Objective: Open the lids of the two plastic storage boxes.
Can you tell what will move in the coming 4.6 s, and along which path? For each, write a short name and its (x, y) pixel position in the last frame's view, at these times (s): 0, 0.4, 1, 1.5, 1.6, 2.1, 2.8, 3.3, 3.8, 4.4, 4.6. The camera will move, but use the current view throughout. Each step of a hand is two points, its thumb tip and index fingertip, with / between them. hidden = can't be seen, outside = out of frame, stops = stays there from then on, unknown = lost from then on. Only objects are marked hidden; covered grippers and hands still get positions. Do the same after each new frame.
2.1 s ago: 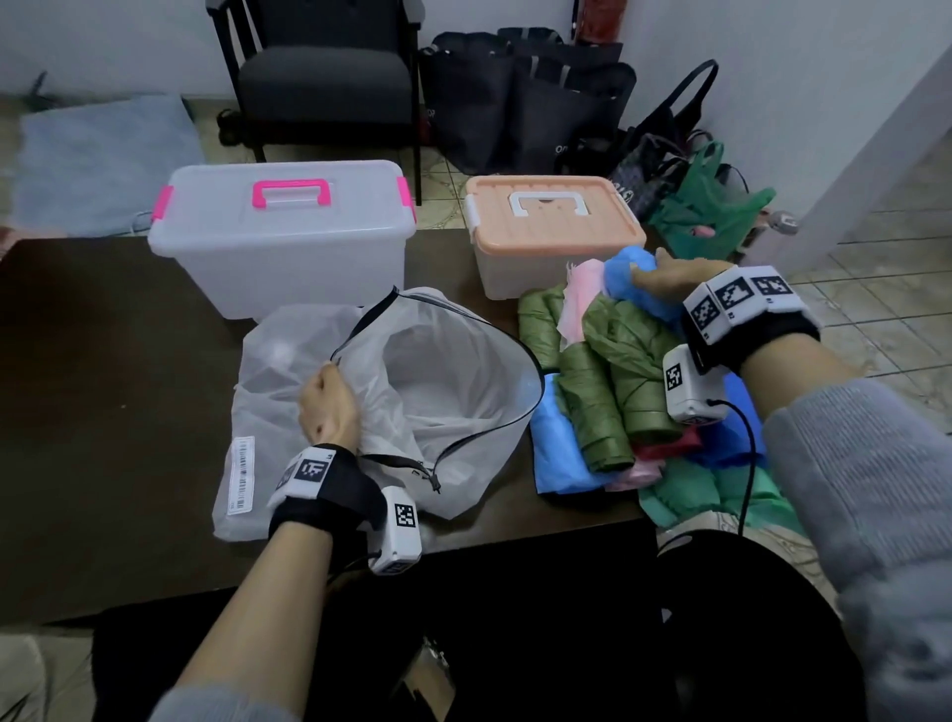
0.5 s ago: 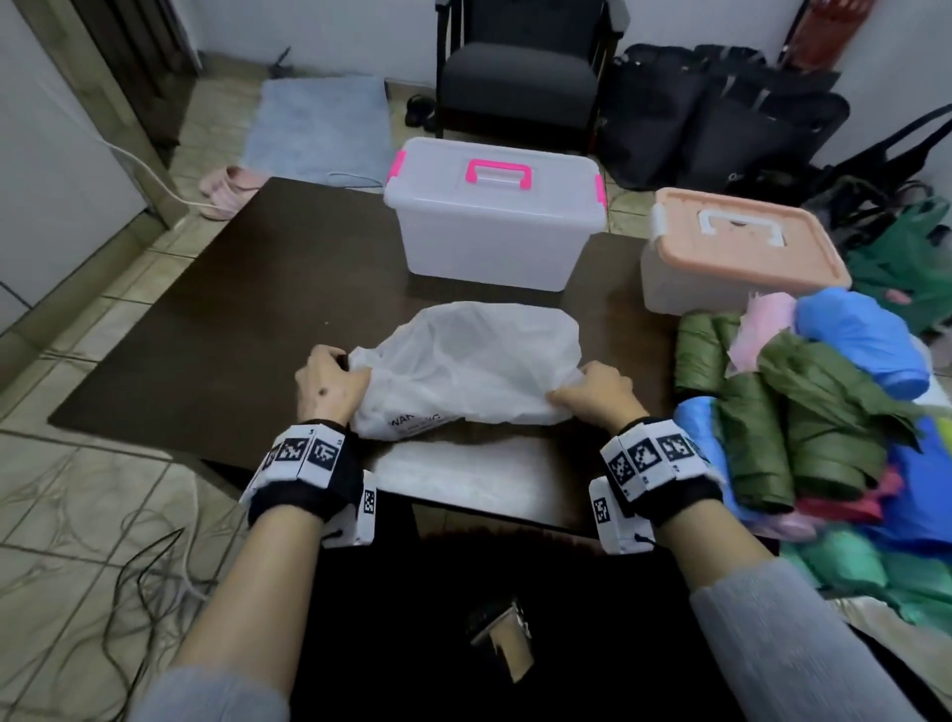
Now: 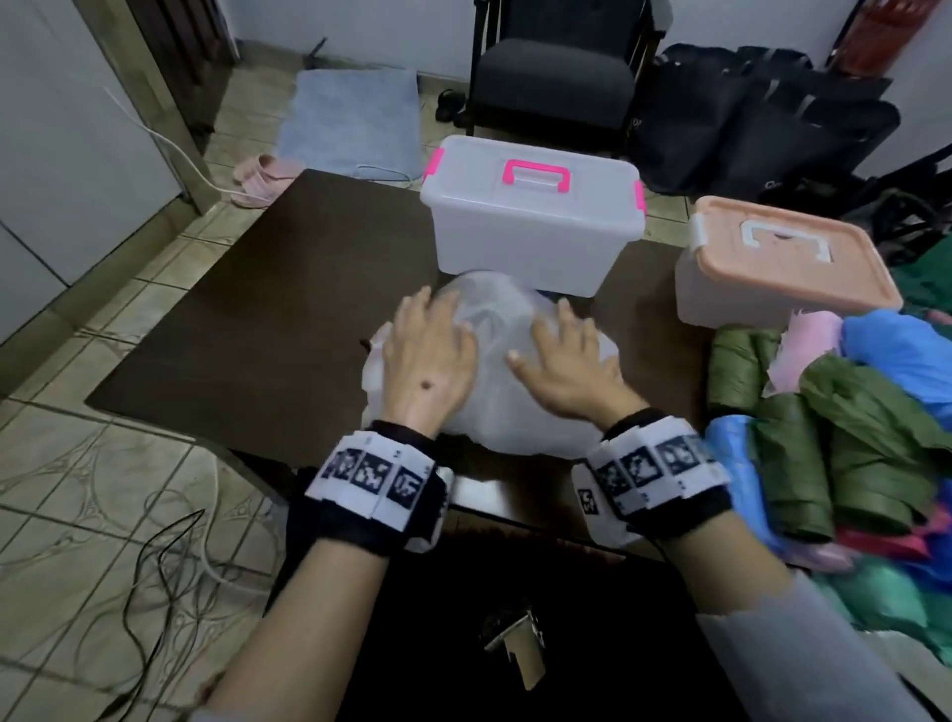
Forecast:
translucent white plastic bag: (492, 365) (487, 397) (451, 375) (340, 289) (334, 279) (336, 253) (306, 228) stops
large clear box with pink latches: (530, 234) (530, 234) (530, 234) (525, 230) (528, 231) (541, 266) (545, 287) (548, 288) (540, 286) (534, 291) (532, 293)
clear lid with pink handle: (534, 183) (534, 183) (534, 183) (535, 183) (539, 184) (554, 215) (555, 237) (554, 241) (550, 241) (569, 164) (572, 129)
left hand: (458, 315)/(445, 278) (468, 376)/(451, 344) (514, 408)/(484, 374) (383, 320)/(361, 296) (373, 308)/(352, 288) (386, 272)/(363, 266) (373, 197)/(363, 196) (451, 197)/(443, 214) (427, 210)/(438, 211) (410, 235)/(425, 246) (402, 213)/(392, 192)
right hand: (510, 348)/(530, 304) (498, 395)/(514, 361) (564, 259)/(563, 236) (559, 241)/(548, 197) (569, 233)/(553, 200) (576, 264)/(570, 236) (676, 230)/(672, 206) (688, 253)/(688, 269) (536, 314)/(541, 267) (614, 91)/(600, 83) (627, 42)/(612, 47)

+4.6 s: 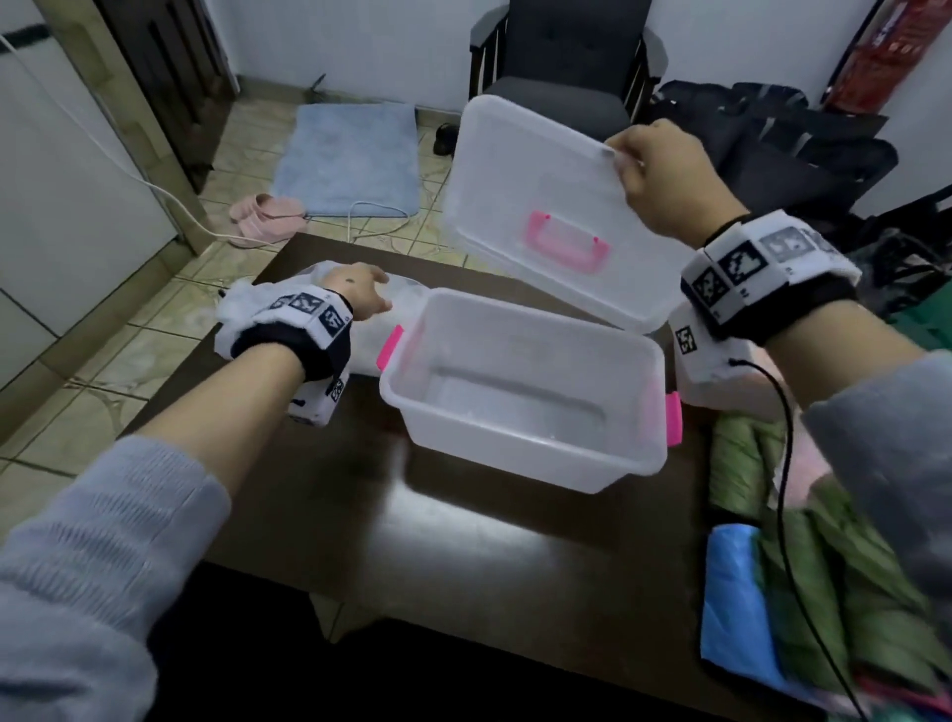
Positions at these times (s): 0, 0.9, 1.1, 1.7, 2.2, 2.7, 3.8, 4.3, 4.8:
clear lid with pink handle: (565, 217) (509, 286) (524, 312) stops
peach lid with white handle: (751, 372) (751, 372) (751, 372) (751, 372) (751, 372) (786, 340) (741, 336) (760, 336) (762, 334)
left hand: (390, 302)/(381, 276) (404, 243)/(401, 271) (416, 253)/(401, 269) (413, 265)/(403, 257) (689, 196)/(663, 210) (722, 306)/(689, 300) (654, 307)/(643, 317) (662, 283)/(640, 294) (692, 248)/(651, 308)
right hand: (620, 153)/(605, 151) (528, 246)/(515, 246) (533, 253)/(523, 241) (627, 250)/(620, 246) outside (898, 359)/(898, 399) (833, 369)/(837, 368) (816, 336)/(817, 311) (731, 374)/(722, 352)

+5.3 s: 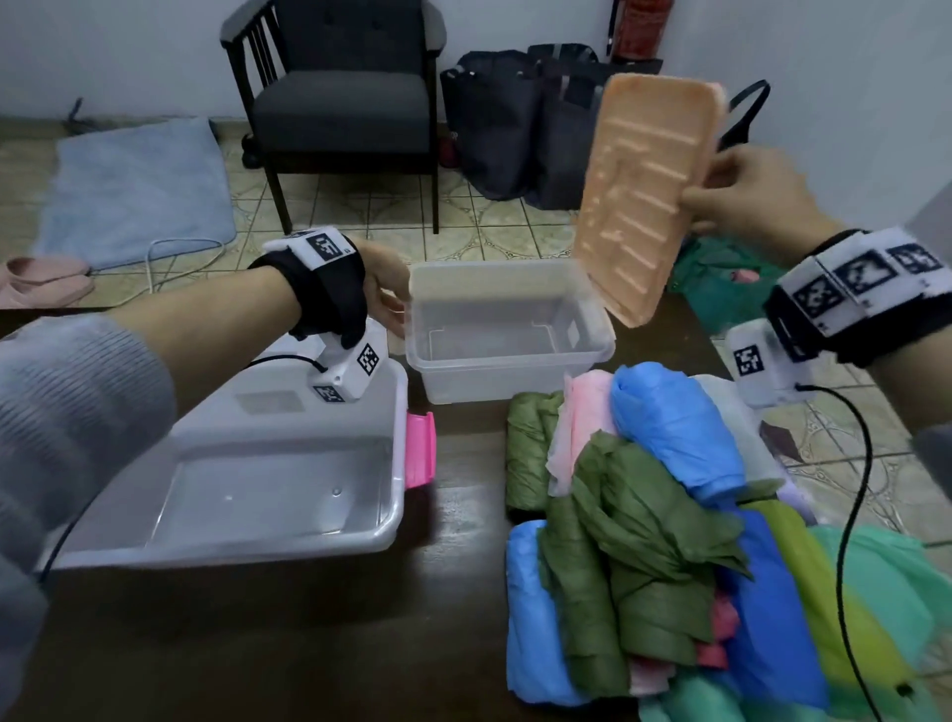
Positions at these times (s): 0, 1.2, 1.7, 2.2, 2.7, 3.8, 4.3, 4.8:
large clear box with pink latches: (250, 469) (250, 469) (250, 469) (250, 469) (205, 537) outside outside outside
peach lid with white handle: (644, 197) (652, 331) (651, 346) stops
left hand: (400, 313)/(416, 311) (389, 311)/(409, 304) (355, 266)/(359, 251) (161, 364)/(158, 356) (131, 470)/(166, 474) outside outside outside
right hand: (673, 203)/(678, 197) (656, 376)/(695, 372) (635, 300)/(651, 292) (433, 536)/(435, 519) (380, 589)/(432, 530) stops

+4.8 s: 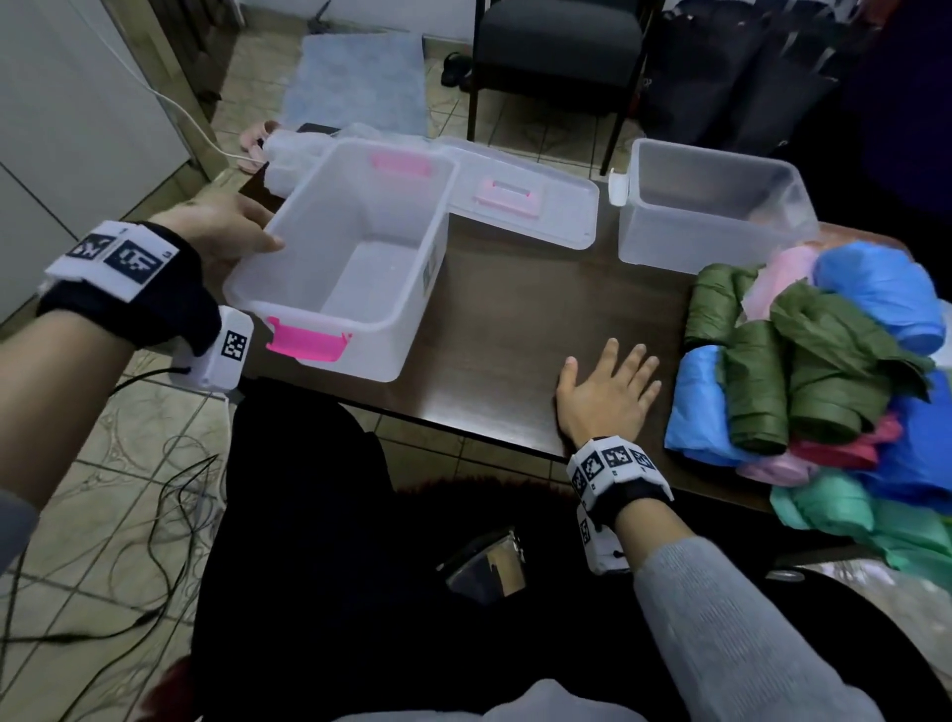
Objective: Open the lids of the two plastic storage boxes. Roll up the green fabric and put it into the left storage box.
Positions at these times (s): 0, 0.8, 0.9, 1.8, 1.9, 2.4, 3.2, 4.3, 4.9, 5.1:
olive green fabric roll: (837, 360) (837, 360) (837, 360) (840, 318) (835, 289) (544, 342) (566, 353) (559, 330) (563, 316) (576, 309)
left hand: (283, 245)/(285, 237) (594, 336)/(577, 314) (585, 350)/(558, 331) (553, 354)/(537, 317) (553, 353)/(537, 316) (473, 318)/(482, 298) (556, 328)/(545, 304) (536, 272)/(491, 261) (555, 292)/(537, 280) (573, 252)/(556, 243)
right hand: (574, 361)/(619, 339) (612, 343)/(633, 330) (693, 308)/(683, 297) (805, 344)/(913, 313) (796, 312)/(898, 268) (567, 384)/(561, 317) (588, 361)/(613, 370) (620, 340)/(583, 321) (585, 386)/(566, 340) (566, 398)/(569, 349)

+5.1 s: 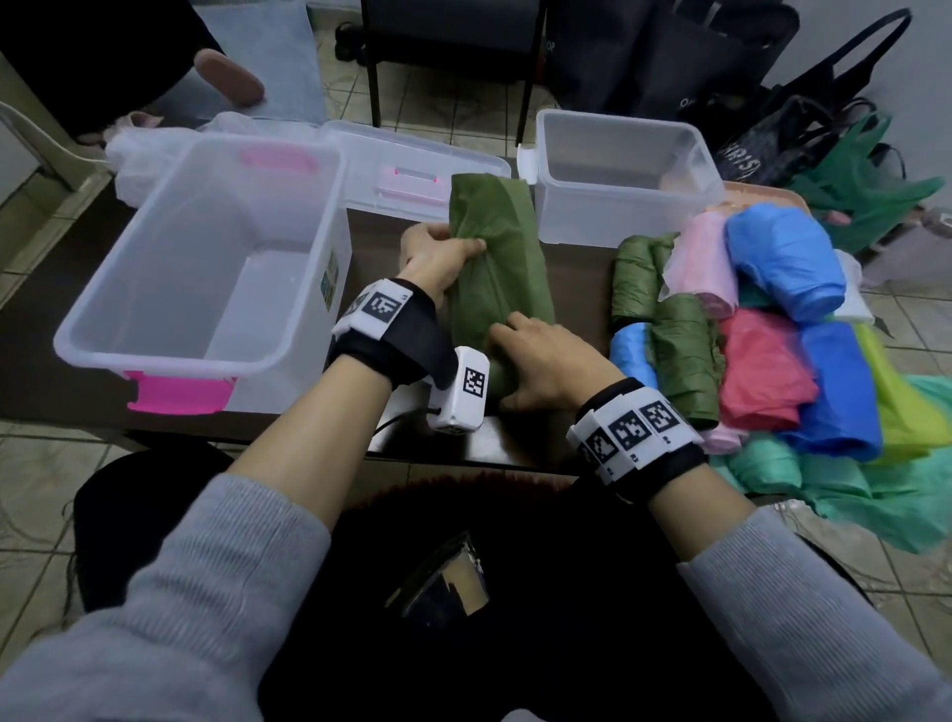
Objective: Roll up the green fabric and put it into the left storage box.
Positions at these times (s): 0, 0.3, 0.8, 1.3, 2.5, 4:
olive green fabric roll: (497, 305) (495, 331) (491, 346) (490, 350) (495, 332) (494, 331)
left hand: (485, 243)/(467, 235) (508, 282)/(503, 255) (507, 341)/(512, 297) (499, 341)/(511, 285) (490, 397)/(502, 340) (486, 372)/(487, 318)
right hand: (499, 402)/(496, 348) (492, 408)/(494, 355) (486, 413)/(487, 366) (481, 418)/(488, 357) (518, 360)/(506, 324) (499, 360)/(497, 334)

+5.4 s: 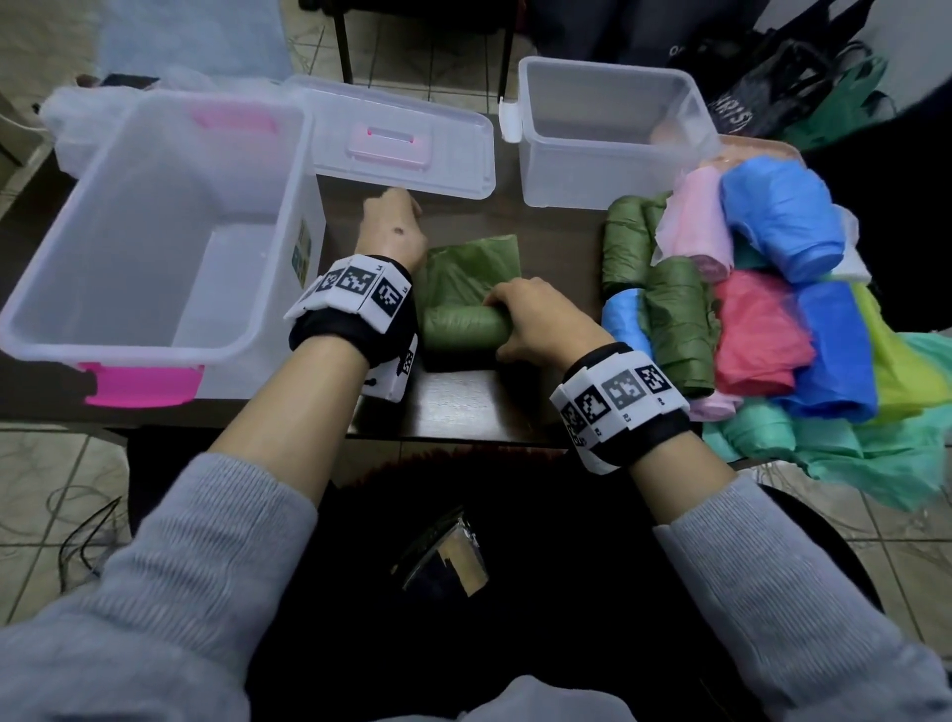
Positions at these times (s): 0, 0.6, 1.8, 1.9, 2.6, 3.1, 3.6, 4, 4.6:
large clear box with pink latches: (173, 246) (173, 246) (173, 246) (173, 246) (173, 246) (189, 256) (205, 216) (248, 200) (248, 197)
olive green fabric roll: (467, 316) (483, 320) (470, 320) (469, 320) (470, 320) (232, 148) (190, 156) (211, 300) (216, 339)
left hand: (412, 233)/(415, 213) (459, 366)/(465, 298) (443, 344)/(456, 295) (445, 345)/(456, 294) (465, 301)/(466, 236) (24, 227)/(27, 262) (7, 249)/(65, 259) (19, 278)/(74, 276) (21, 278)/(74, 278)
right hand: (500, 348)/(486, 304) (480, 350)/(479, 300) (472, 357)/(482, 307) (461, 369)/(476, 293) (451, 342)/(475, 311) (208, 139)/(230, 187) (199, 192)/(241, 132) (206, 335)/(250, 282) (180, 367)/(235, 347)

